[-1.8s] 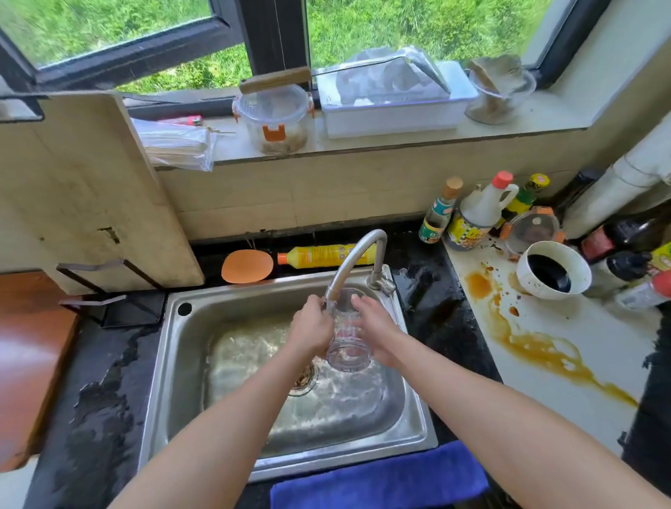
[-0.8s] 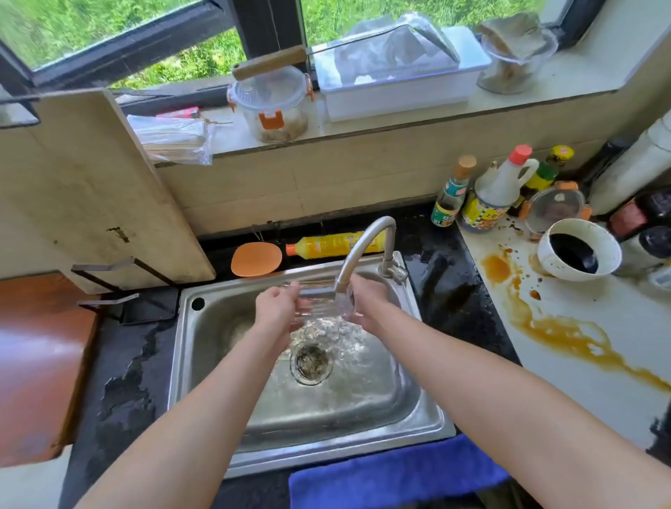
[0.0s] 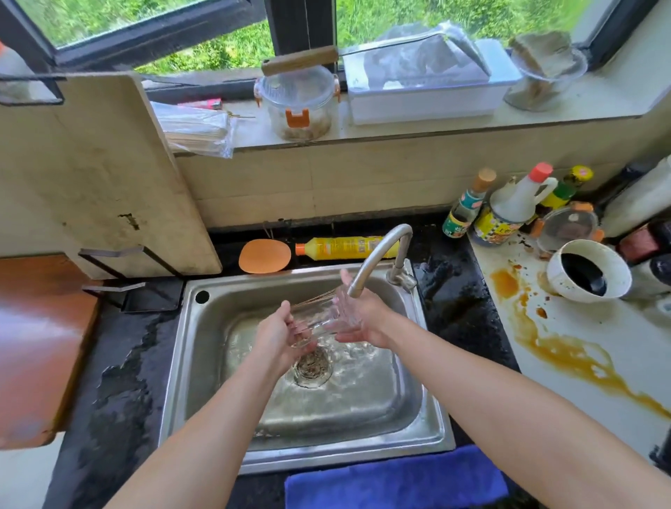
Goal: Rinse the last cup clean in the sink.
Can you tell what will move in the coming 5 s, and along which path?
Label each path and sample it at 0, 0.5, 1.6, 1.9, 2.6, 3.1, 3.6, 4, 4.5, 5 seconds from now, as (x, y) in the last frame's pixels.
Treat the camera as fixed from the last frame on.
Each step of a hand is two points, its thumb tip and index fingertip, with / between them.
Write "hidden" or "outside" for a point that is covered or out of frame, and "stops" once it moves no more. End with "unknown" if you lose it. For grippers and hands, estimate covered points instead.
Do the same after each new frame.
clear glass mug: (323, 316) (378, 319) (323, 327) (354, 313) (358, 314) (342, 311) (344, 323) (342, 317) (381, 306) (377, 309)
left hand: (291, 305)/(296, 319) (358, 286)/(358, 303) (320, 351)/(303, 300) (360, 335)/(344, 299) (337, 296)/(342, 286) (327, 314)/(313, 311) (352, 344)/(324, 335) (343, 345)/(318, 350) (366, 295)/(368, 317) (354, 300)/(360, 303)
right hand: (335, 281)/(331, 282) (377, 315)/(381, 284) (317, 296)/(327, 300) (351, 297)/(355, 283) (353, 295)/(342, 315) (347, 282)/(341, 291) (335, 305)/(335, 287) (360, 283)/(348, 291) (379, 291)/(386, 282) (395, 283)/(383, 293)

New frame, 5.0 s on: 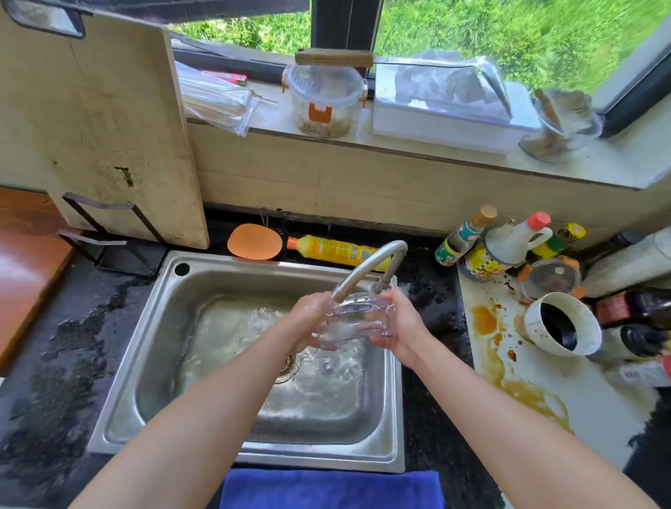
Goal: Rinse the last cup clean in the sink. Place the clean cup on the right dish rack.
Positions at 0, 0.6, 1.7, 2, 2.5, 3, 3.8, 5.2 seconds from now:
clear glass mug: (356, 318) (300, 335) (353, 319) (340, 328) (338, 322) (315, 324) (344, 321) (369, 352)
metal faucet handle: (389, 297) (389, 297) (389, 297) (389, 297) (389, 297) (389, 297) (391, 299) (392, 318)
left hand: (335, 304)/(341, 309) (302, 365)/(291, 330) (347, 317)/(337, 294) (348, 318)/(341, 291) (340, 318)/(330, 282) (316, 359)/(301, 322) (342, 344)/(332, 313) (352, 386)/(359, 332)
right hand: (380, 296)/(365, 304) (282, 309)/(286, 287) (361, 296)/(351, 308) (339, 307)/(324, 325) (336, 301)/(325, 313) (291, 318)/(308, 290) (383, 309)/(392, 294) (360, 352)/(393, 332)

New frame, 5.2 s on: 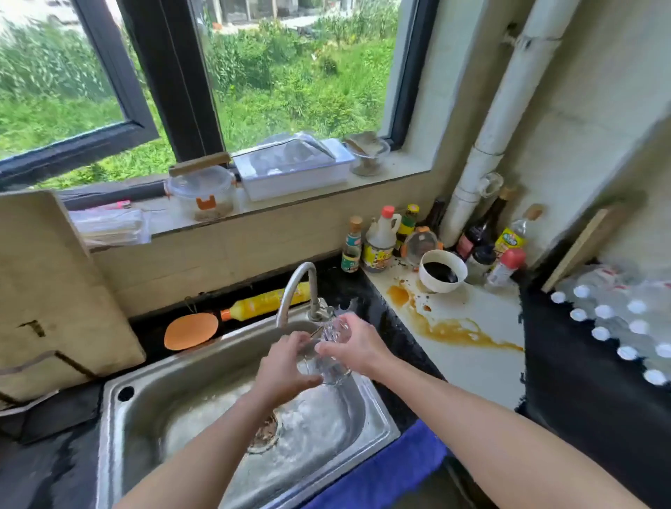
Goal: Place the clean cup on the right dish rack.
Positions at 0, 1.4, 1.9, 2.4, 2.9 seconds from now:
clear glass mug: (326, 351) outside hidden hidden hidden
left hand: (324, 378)/(311, 340) outside unknown

